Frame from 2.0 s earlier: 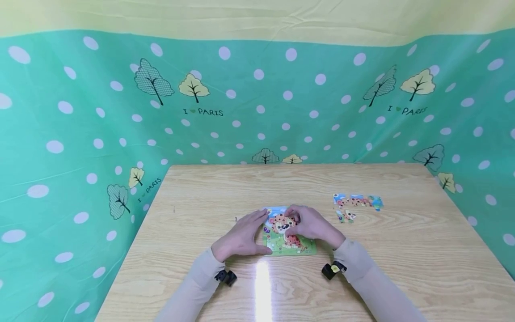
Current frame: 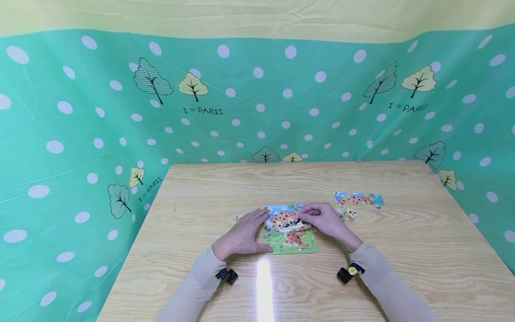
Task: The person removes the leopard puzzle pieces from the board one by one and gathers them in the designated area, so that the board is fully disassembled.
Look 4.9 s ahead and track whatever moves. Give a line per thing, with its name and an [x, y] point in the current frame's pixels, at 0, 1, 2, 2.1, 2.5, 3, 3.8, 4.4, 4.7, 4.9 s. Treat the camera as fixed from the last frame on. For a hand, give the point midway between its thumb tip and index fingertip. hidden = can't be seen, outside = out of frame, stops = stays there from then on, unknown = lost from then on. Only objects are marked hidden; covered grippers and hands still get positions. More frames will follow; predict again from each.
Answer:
leopard face puzzle piece: [297, 223] [331, 219] [363, 216] stops
right hand: [297, 217] [331, 210] [368, 209] [368, 210] [368, 210] [364, 207] [330, 212] [304, 224] [299, 228] [298, 229]

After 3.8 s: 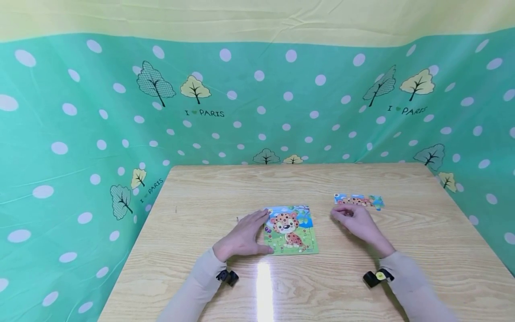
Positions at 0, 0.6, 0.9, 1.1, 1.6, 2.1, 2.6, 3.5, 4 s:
right hand: [331, 214] [305, 225] [299, 229] [298, 230] [294, 231] [296, 233] [294, 231] [299, 228] [294, 235]

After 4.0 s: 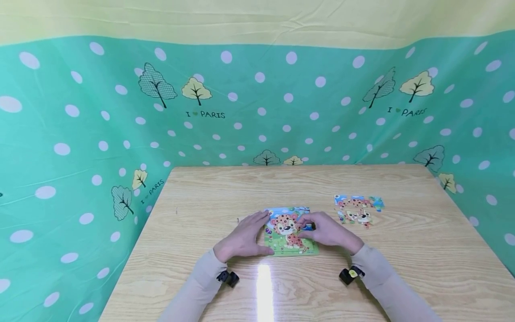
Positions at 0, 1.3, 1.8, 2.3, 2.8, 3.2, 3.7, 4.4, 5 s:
blue and green edge puzzle piece: [307, 226] [348, 210] [380, 215] [381, 217] [382, 219] stops
right hand: [295, 236] [353, 210] [384, 215] [388, 219] [388, 217] [362, 213] [316, 223] [274, 242] [272, 245]

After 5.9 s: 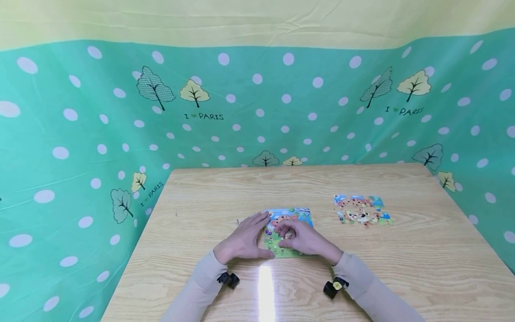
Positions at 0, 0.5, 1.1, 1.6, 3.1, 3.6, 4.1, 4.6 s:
green grass corner puzzle piece: [274, 241] [276, 240] [293, 235] [312, 232] [349, 234] stops
right hand: [274, 241] [279, 237] [294, 230] [314, 226] [351, 231] [326, 230] [290, 243] [285, 249]

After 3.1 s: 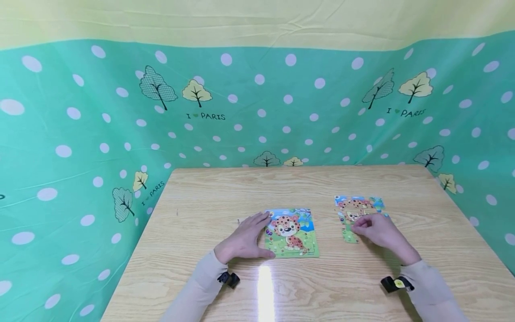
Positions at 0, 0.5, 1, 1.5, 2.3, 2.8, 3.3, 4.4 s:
leopard body puzzle piece: [294, 246] [294, 246] [294, 246] [295, 243] [295, 241] [295, 242] [299, 241] [338, 236]
right hand: [352, 232] [327, 230] [291, 243] [285, 249] [285, 248] [287, 244] [293, 236] [333, 230]

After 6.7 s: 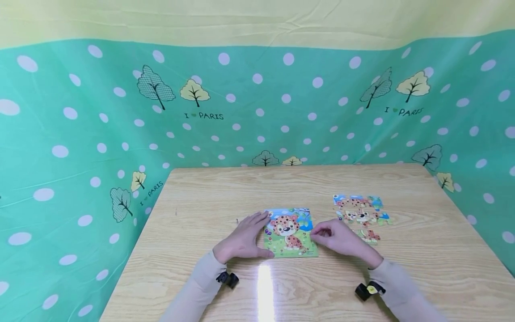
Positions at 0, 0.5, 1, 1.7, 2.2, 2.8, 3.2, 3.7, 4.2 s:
leopard tail corner puzzle piece: [308, 244] [308, 244] [307, 241] [307, 242] [315, 241] [331, 238] [342, 235] [366, 234] [390, 235]
right hand: [309, 240] [297, 245] [298, 245] [302, 235] [312, 228] [328, 226] [339, 223] [363, 222] [387, 222]

